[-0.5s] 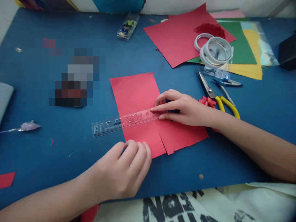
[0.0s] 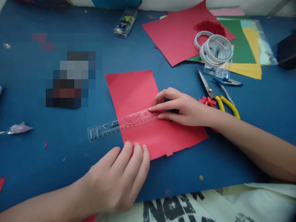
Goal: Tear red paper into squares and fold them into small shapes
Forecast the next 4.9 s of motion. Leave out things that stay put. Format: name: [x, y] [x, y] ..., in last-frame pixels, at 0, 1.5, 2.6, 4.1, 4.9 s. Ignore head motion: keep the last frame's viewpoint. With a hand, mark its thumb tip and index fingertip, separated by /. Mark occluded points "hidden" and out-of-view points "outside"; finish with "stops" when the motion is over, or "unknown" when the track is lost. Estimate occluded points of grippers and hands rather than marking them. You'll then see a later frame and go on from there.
red paper sheet with a slit: [147, 121] [147, 123] [149, 116] [147, 123] [147, 124]
left hand: [139, 175]/[147, 154] [141, 178]/[148, 156] [135, 104]/[127, 103] [152, 168]/[149, 162] [150, 158]/[142, 169]
right hand: [158, 116]/[149, 112] [160, 118]/[150, 114] [160, 119]/[153, 119] [159, 119]/[149, 111] [160, 119]/[150, 112]

